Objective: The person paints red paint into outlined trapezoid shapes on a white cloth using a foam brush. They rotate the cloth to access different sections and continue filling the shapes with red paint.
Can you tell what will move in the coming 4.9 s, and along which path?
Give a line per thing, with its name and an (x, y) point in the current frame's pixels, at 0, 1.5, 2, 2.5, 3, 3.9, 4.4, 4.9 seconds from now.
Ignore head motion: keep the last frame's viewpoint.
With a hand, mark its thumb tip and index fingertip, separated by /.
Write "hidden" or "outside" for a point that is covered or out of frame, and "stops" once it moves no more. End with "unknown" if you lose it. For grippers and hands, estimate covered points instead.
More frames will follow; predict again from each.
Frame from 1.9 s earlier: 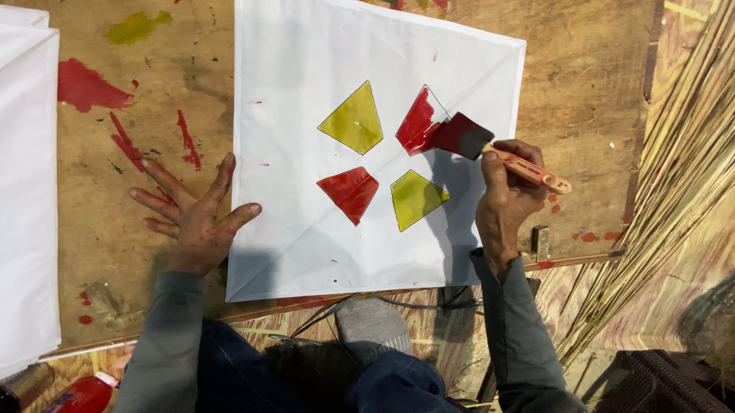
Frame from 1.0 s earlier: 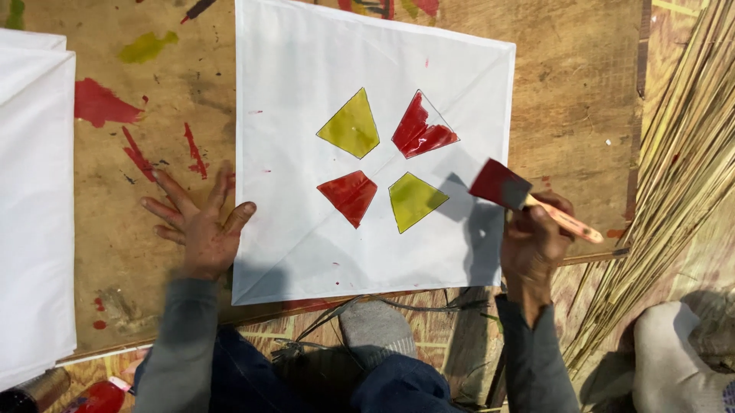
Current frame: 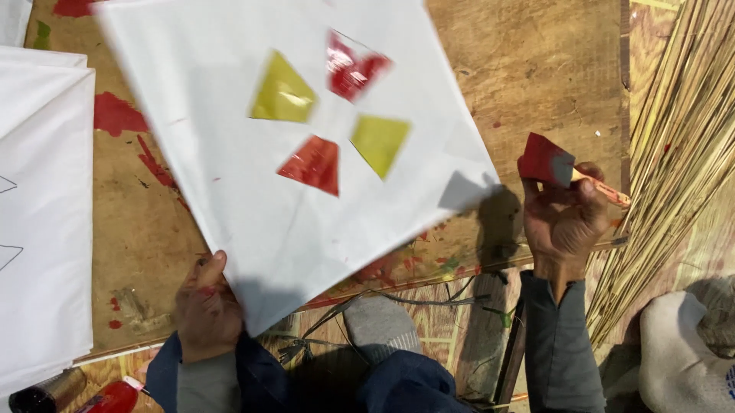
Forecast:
white cloth kite with red and yellow trapezoids: (332, 119) (348, 164) (355, 154) stops
foam brush with wooden handle: (573, 174) (474, 202) (378, 168) (375, 173) (338, 158) (320, 149) stops
left hand: (226, 278)/(221, 256) (451, 252)/(467, 255) (231, 225)/(220, 199) (155, 192)/(156, 161) (230, 191)/(193, 157) (237, 188)/(212, 158) stops
right hand: (583, 186)/(586, 170) (479, 209)/(478, 193) (363, 172)/(375, 160) (365, 174)/(377, 164) (321, 163)/(331, 149) (307, 152)/(309, 141) (303, 149)/(307, 138) (301, 146)/(307, 136)

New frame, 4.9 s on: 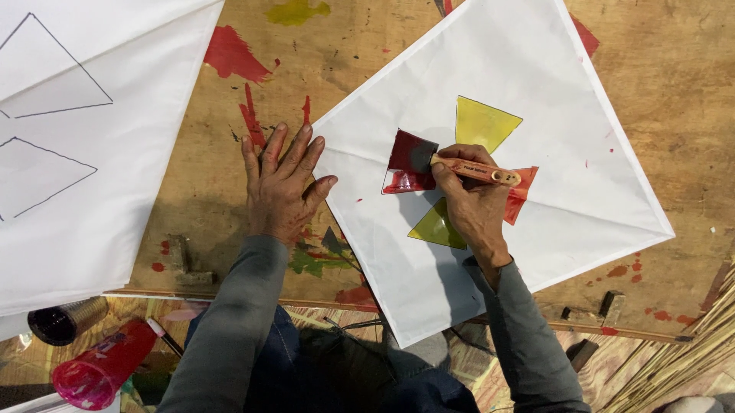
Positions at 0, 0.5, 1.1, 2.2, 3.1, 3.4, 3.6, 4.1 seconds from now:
foam brush with wooden handle: (451, 164) (451, 170) (450, 180) (440, 191) (441, 192) (438, 197) stops
right hand: (433, 161)/(442, 152) (434, 167)/(442, 157) (437, 176)/(446, 169) (425, 190)/(434, 183) (425, 191)/(433, 183) (424, 194)/(431, 186) (423, 196)/(431, 186) (429, 198)/(437, 187)

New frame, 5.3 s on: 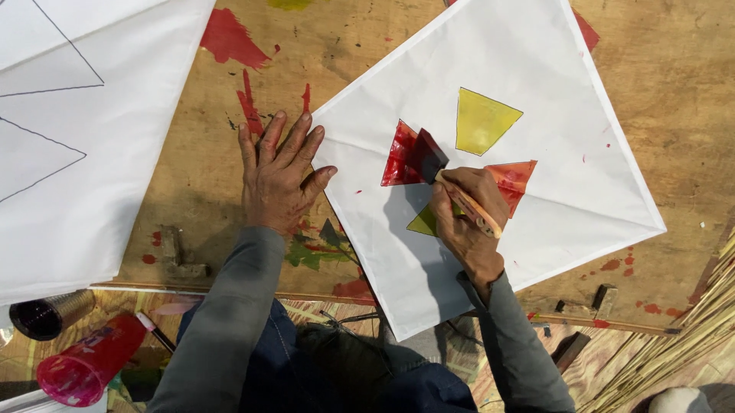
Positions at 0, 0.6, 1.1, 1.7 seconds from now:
foam brush with wooden handle: (450, 186) (451, 200) (565, 256) (540, 294)
left hand: (337, 167)/(325, 128) (337, 167)/(325, 129) (331, 164)/(309, 124) (305, 149)/(291, 125)
right hand: (439, 184)/(446, 173) (438, 195)/(444, 189) (569, 269)/(567, 256) (544, 304)/(544, 291)

